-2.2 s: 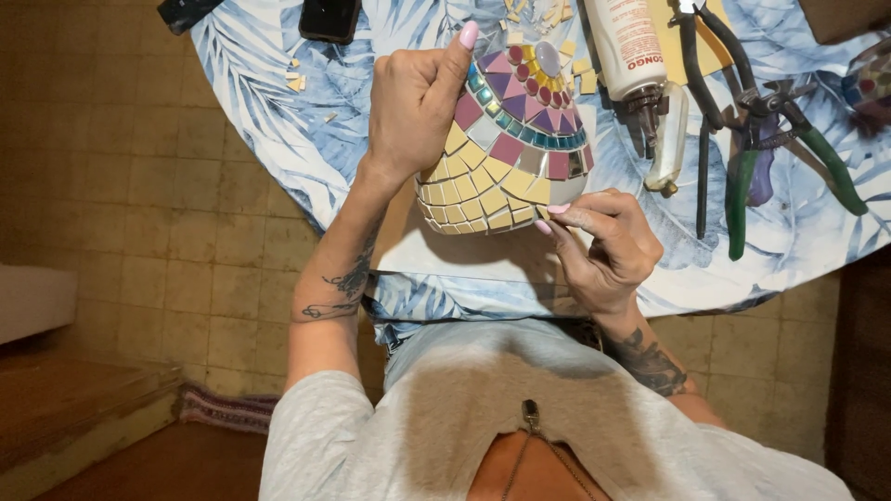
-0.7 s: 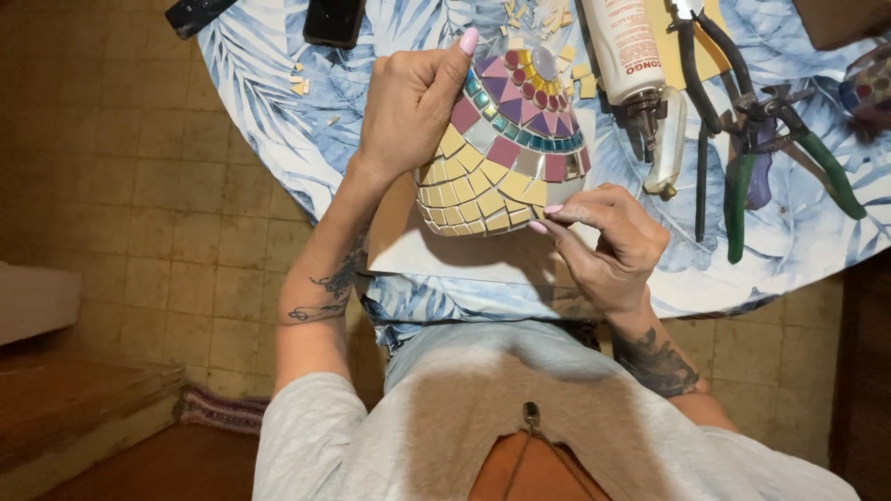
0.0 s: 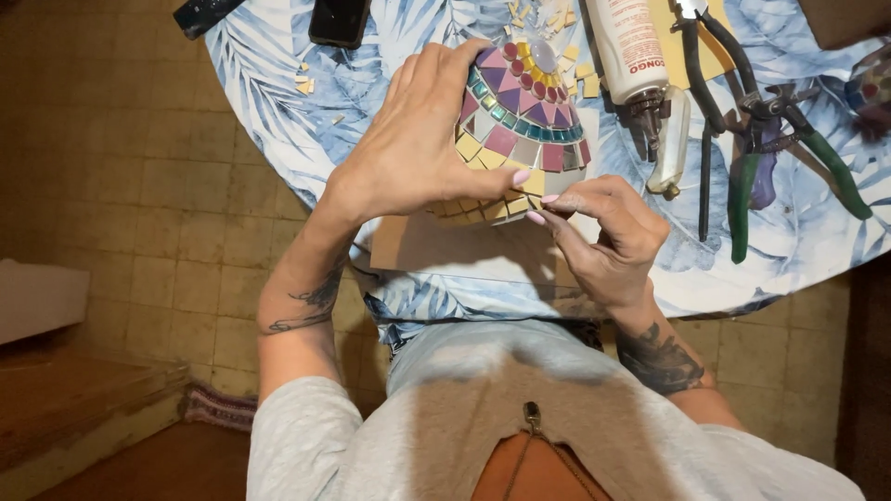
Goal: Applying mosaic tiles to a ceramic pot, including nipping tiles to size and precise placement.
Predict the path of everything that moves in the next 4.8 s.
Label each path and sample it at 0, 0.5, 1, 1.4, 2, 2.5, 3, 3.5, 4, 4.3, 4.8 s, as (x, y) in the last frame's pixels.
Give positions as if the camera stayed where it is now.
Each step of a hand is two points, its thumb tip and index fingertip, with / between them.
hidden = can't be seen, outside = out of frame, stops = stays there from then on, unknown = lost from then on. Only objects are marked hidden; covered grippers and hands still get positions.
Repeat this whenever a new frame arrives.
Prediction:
small yellow tile piece: (536, 205) (535, 204) (538, 206) (547, 213) (564, 213) (567, 207) (549, 221) (544, 221) (547, 221) (548, 210) (538, 206)
left hand: (522, 179)/(487, 42) (510, 193)/(488, 48) (514, 195)/(490, 50) (511, 194)/(487, 47) (517, 157)/(489, 45) stops
right hand: (531, 211)/(555, 201) (529, 210)/(553, 201) (530, 213)/(557, 201) (541, 216)/(562, 203) (570, 221)/(591, 218) (573, 216)/(567, 202) (530, 226)/(562, 211) (531, 230)/(557, 221) (538, 224)/(561, 218) (547, 215)/(560, 207) (548, 211)/(551, 200)

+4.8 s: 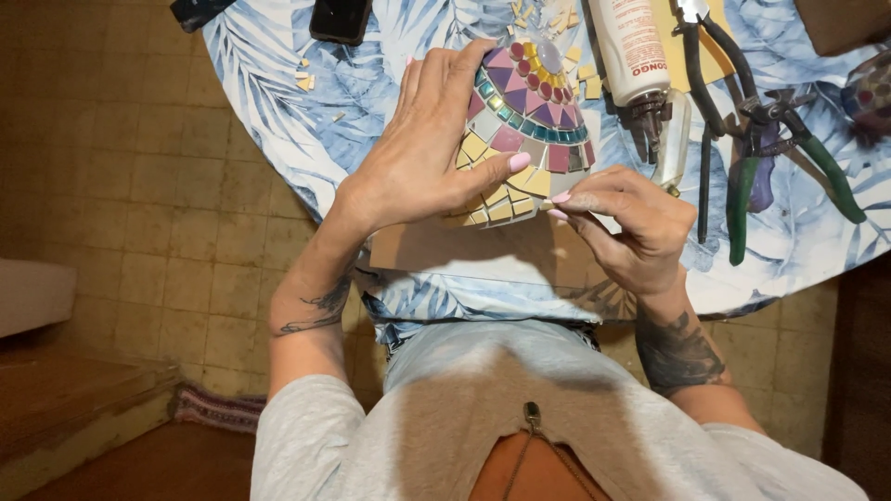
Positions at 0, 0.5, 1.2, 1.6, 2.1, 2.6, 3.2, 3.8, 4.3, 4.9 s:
right hand: (556, 210)/(560, 199) (554, 206)/(558, 198) (552, 209)/(563, 198) (552, 212)/(567, 194) (553, 207)/(565, 205) (545, 208)/(560, 209) stops

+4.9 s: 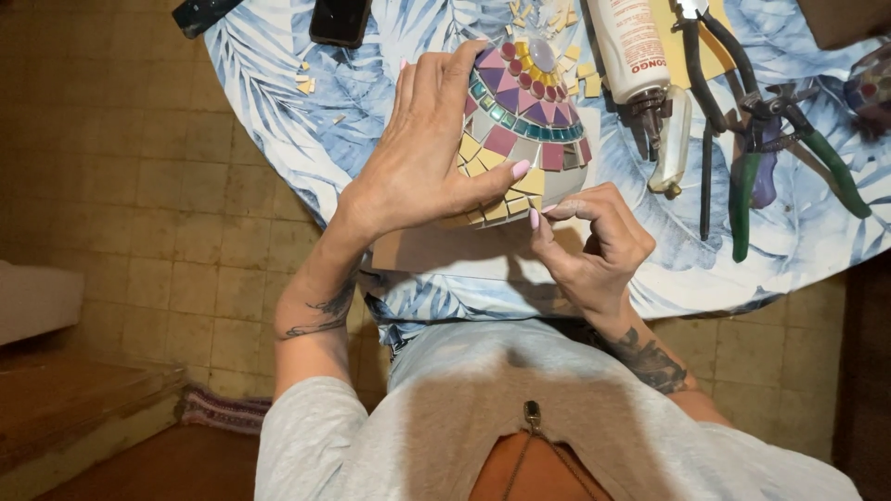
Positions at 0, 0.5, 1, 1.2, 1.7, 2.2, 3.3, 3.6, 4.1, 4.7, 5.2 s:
left hand: (526, 164)/(482, 46) (524, 166)/(480, 44) (529, 164)/(485, 46) (526, 164)/(482, 47) (528, 168)/(480, 50) (523, 189)/(477, 49) (523, 168)/(471, 31) (529, 184)/(466, 7) (534, 192)/(467, 9) (542, 181)/(471, 9) (534, 183)/(469, 8)

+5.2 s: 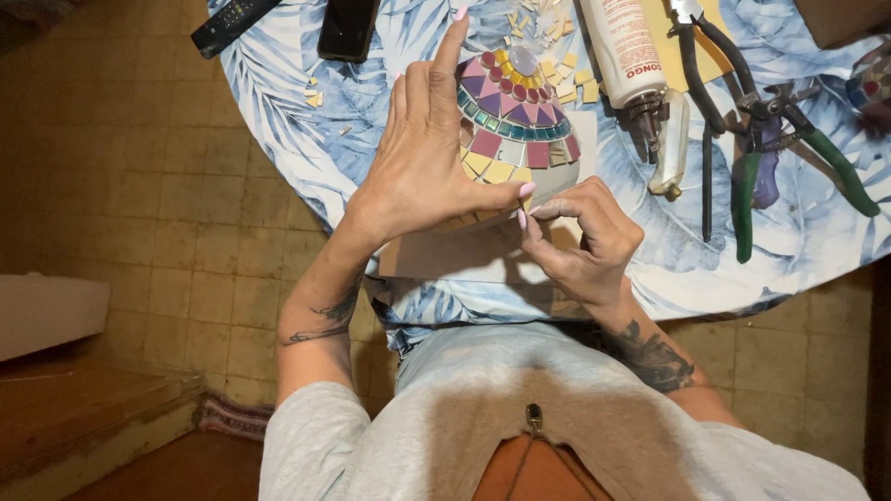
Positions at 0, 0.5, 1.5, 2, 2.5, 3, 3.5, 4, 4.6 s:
black pencil: (707, 184) (707, 184) (707, 184) (707, 184) (707, 184) (707, 184) (696, 178) (640, 259) (634, 225)
right hand: (527, 205)/(541, 210) (528, 206)/(539, 210) (525, 206)/(540, 210) (529, 206)/(541, 208) (526, 210)/(541, 209) (591, 191)/(595, 200) (703, 193)/(715, 214) (625, 247)/(607, 220) (593, 236)/(638, 171)

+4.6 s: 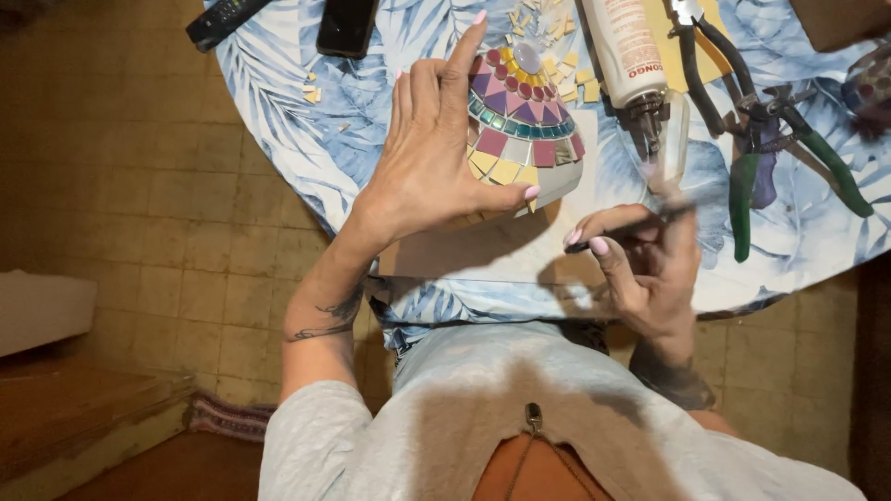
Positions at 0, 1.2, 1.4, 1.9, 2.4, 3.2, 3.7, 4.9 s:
black pencil: (643, 224) (626, 276) (621, 272) (627, 273) (621, 272) (617, 271) (615, 271) (586, 263)
right hand: (599, 235)/(646, 170) (579, 232)/(587, 228) (573, 227)/(576, 223) (570, 226)/(569, 221) (565, 225)/(566, 224) (561, 229)/(567, 226) (562, 226)/(568, 225) (534, 216)/(555, 206)

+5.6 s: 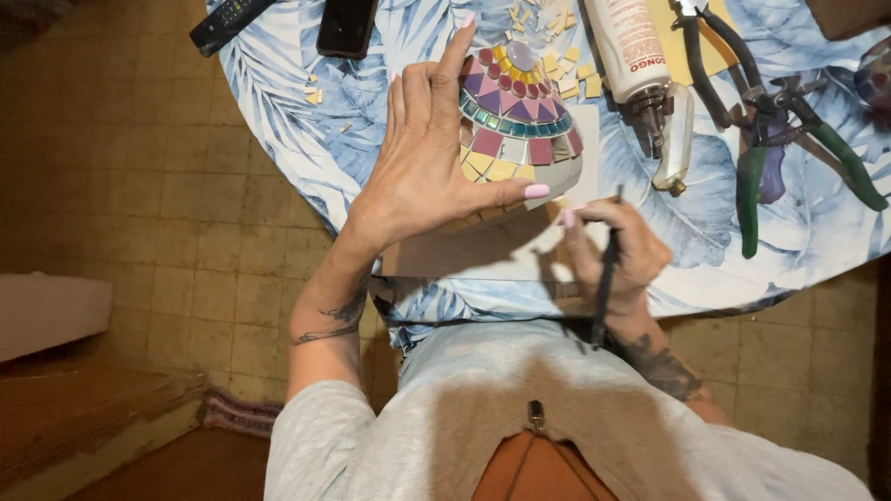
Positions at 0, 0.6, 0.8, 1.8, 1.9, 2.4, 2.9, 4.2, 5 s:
mosaic-tiled ceramic pot: (497, 129) (501, 130) (502, 123) (506, 119) (507, 121) (491, 134) (499, 166) (399, 77) (401, 105)
small yellow tile piece: (561, 205) (609, 201) (610, 204) (614, 205) (614, 205) (614, 205) hidden hidden hidden
black pencil: (608, 267) (626, 243) (605, 238) (636, 239) stops
left hand: (544, 189)/(464, 24) (529, 150)/(460, 13) (528, 123)/outside (516, 100)/outside (504, 95)/outside (394, 40)/(454, 83) (430, 86)/(415, 155) (328, 70)/(353, 103) (518, 234)/(529, 211)
right hand: (570, 220)/(581, 212) (619, 211)/(616, 195) (622, 218)/(614, 199) (624, 177)/(635, 119) (630, 67)/(599, 31) (499, 28)/(508, 80) (522, 69)/(564, 104) (425, 81)/(434, 82) (626, 204)/(625, 180)

